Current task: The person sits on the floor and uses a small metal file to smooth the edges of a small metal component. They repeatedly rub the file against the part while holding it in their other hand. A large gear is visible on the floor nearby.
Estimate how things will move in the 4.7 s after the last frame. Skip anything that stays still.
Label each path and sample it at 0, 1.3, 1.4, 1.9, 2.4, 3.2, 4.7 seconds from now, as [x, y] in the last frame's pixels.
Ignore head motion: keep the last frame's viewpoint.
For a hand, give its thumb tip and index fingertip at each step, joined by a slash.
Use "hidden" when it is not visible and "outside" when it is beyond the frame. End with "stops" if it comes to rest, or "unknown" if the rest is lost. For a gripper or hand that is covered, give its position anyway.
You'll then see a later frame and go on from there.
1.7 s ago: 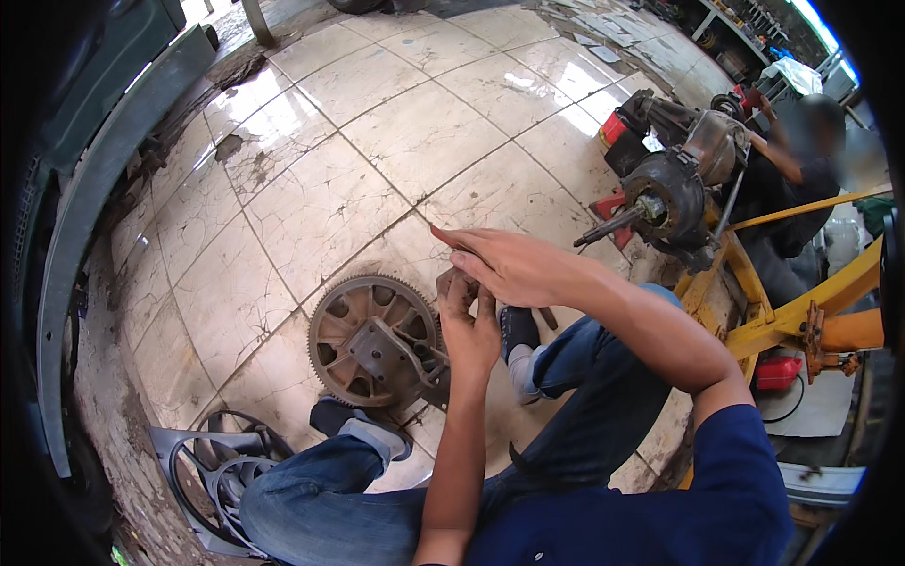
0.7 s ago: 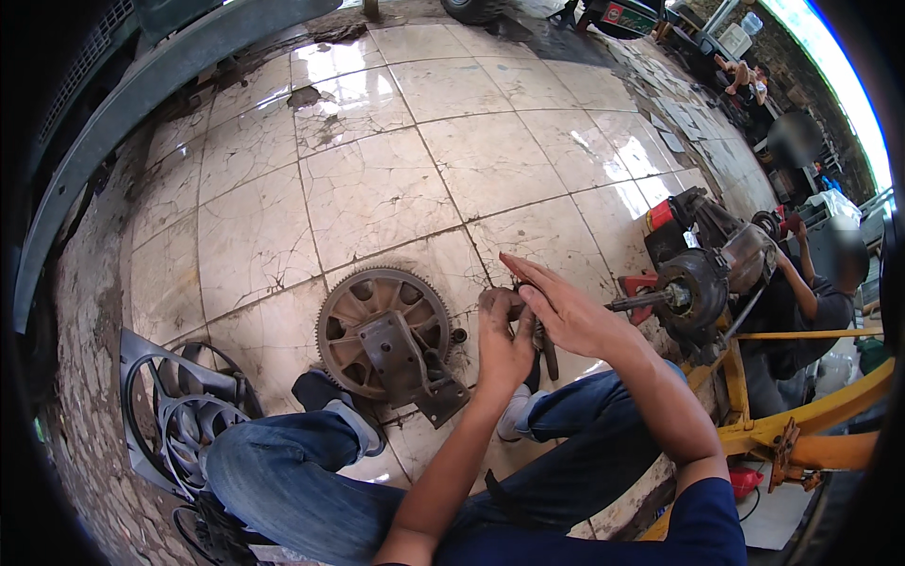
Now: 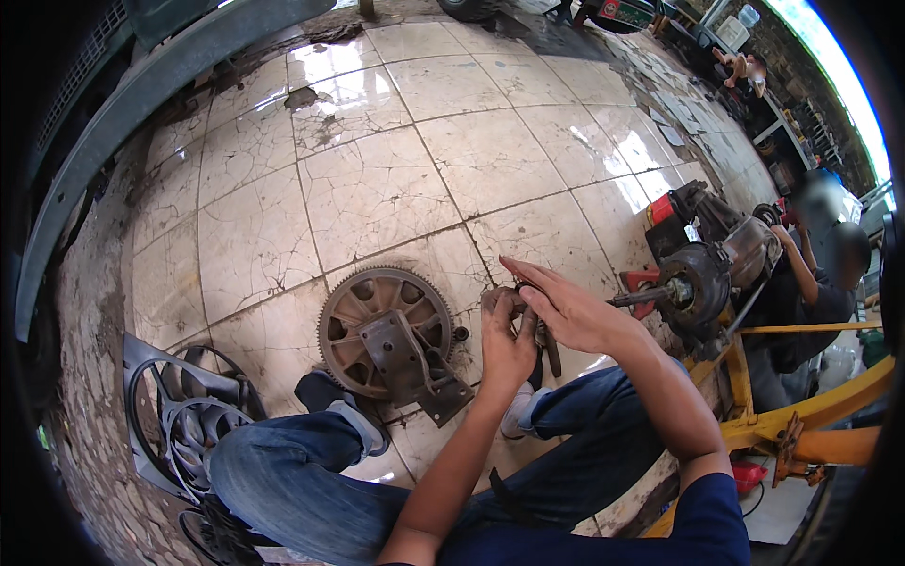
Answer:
flat reddish file: [511, 266] [505, 268] [498, 271] [504, 265] [506, 262] [510, 263] [495, 279]
small dark metal component: [512, 304] [509, 309] [487, 306] [510, 309] [511, 306] [509, 292] [497, 313]
left hand: [539, 311]/[534, 303] [529, 314]/[522, 307] [512, 310]/[506, 304] [526, 315]/[523, 305] [527, 312]/[526, 300] [518, 299]/[514, 298] [519, 317]/[513, 298]
right hand: [524, 289]/[509, 257] [514, 283]/[500, 266] [510, 290]/[495, 263] [515, 284]/[499, 260] [516, 275]/[498, 258] [526, 279]/[505, 255] [509, 297]/[499, 281]

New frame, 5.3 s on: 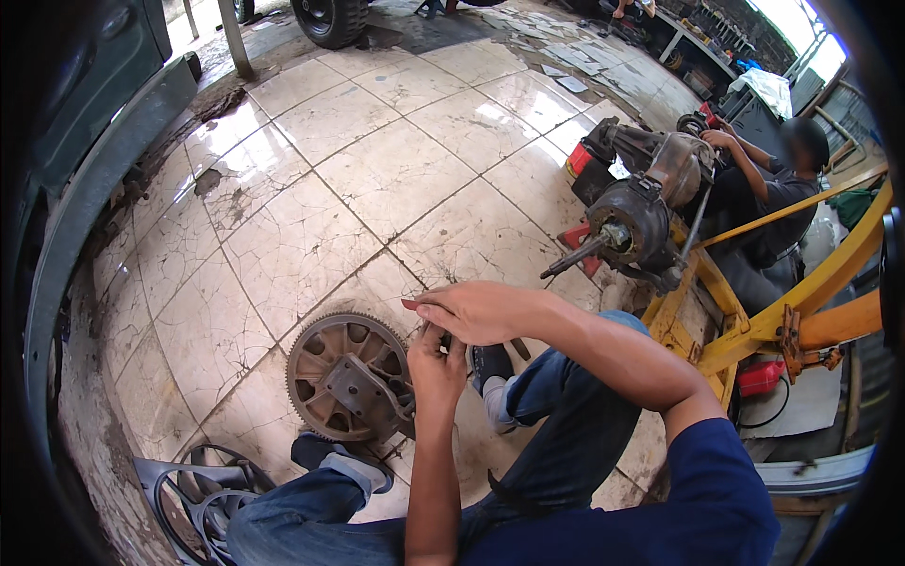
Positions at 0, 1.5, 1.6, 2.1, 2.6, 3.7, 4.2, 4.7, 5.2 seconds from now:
left hand: [458, 325]/[451, 317] [457, 332]/[450, 324] [453, 332]/[447, 326] [459, 337]/[453, 329] [454, 338]/[447, 316] [440, 329]/[436, 316] [447, 332]/[446, 320] [446, 332]/[441, 322] [439, 332]/[431, 313]

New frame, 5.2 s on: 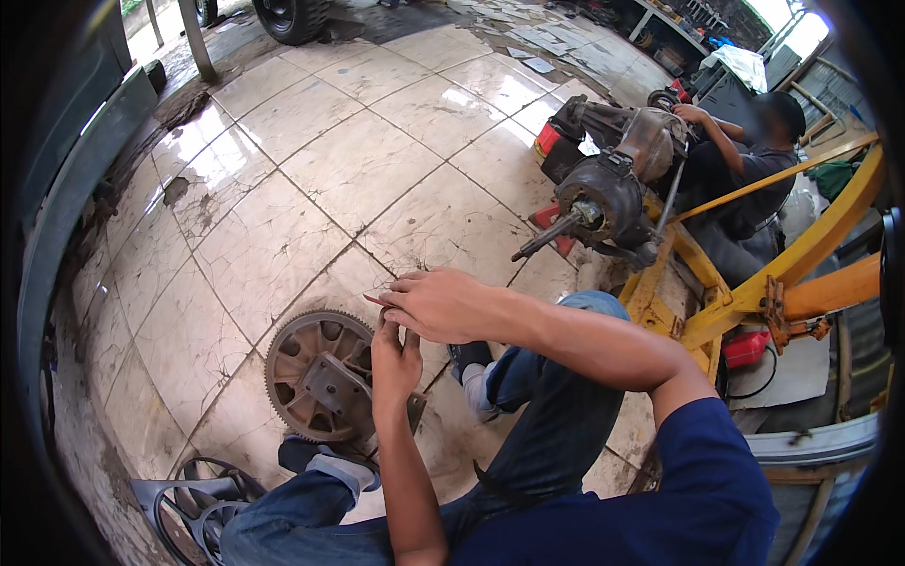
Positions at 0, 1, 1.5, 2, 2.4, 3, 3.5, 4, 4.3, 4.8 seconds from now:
left hand: [411, 324]/[401, 305] [411, 316]/[404, 307] [411, 325]/[409, 315] [406, 317]/[406, 305] [405, 315]/[402, 309] [406, 316]/[401, 302] [404, 314]/[401, 304] [394, 312]/[397, 303] [412, 319]/[405, 305] [409, 313]/[401, 303]

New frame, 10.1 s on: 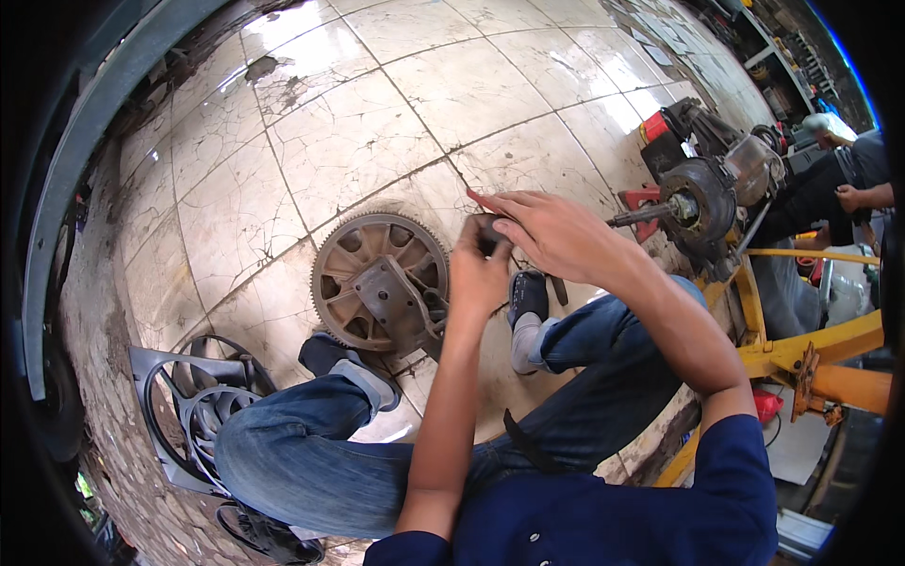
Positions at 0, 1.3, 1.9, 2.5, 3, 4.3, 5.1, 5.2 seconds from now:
flat reddish file: [481, 200] [482, 201] [469, 211] [463, 219] [474, 207] [480, 212] [470, 206] [462, 213]
small dark metal component: [489, 231] [500, 240] [498, 252] [471, 242] [490, 246] [494, 251] [484, 247] [464, 239]
left hand: [509, 233]/[504, 224] [512, 235]/[504, 228] [522, 240]/[515, 225] [497, 232]/[481, 209] [512, 236]/[503, 219] [522, 243]/[511, 228] [511, 241]/[503, 222] [485, 234]/[479, 219]
right hand: [500, 223]/[488, 197] [501, 222]/[482, 195] [490, 229]/[477, 209] [489, 240]/[471, 217] [496, 231]/[484, 210] [498, 237]/[490, 215] [485, 235]/[479, 206] [483, 240]/[475, 209]

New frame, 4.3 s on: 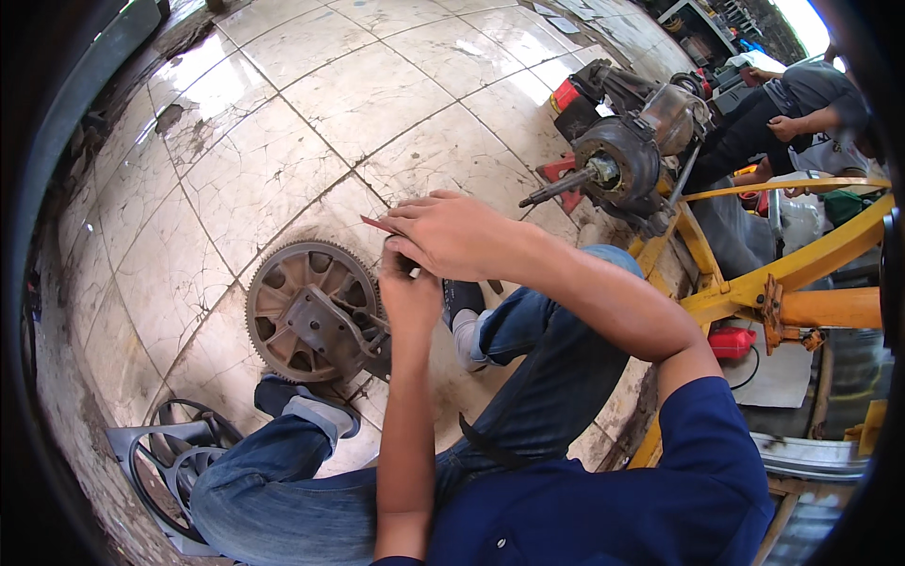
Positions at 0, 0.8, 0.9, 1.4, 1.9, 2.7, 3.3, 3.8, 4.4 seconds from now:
flat reddish file: [378, 224] [364, 221] [356, 230] [365, 218] [373, 218] [373, 215] [368, 211] [362, 224] [378, 216]
small dark metal component: [403, 259] [392, 257] [372, 253] [371, 242] [395, 257] [389, 247] [384, 241] [378, 240] [419, 257]
left hand: [429, 245]/[417, 231] [418, 245]/[407, 227] [391, 243]/[383, 230] [391, 239]/[385, 227] [410, 241]/[406, 228] [407, 241]/[398, 235] [399, 237]/[402, 230] [388, 239]/[384, 231] [432, 248]/[414, 229]
right hand: [399, 246]/[390, 224] [384, 247]/[376, 218] [382, 253]/[372, 222] [385, 244]/[378, 211] [387, 238]/[378, 214] [390, 238]/[385, 210] [393, 233]/[376, 206] [391, 242]/[375, 215] [396, 239]/[383, 211]

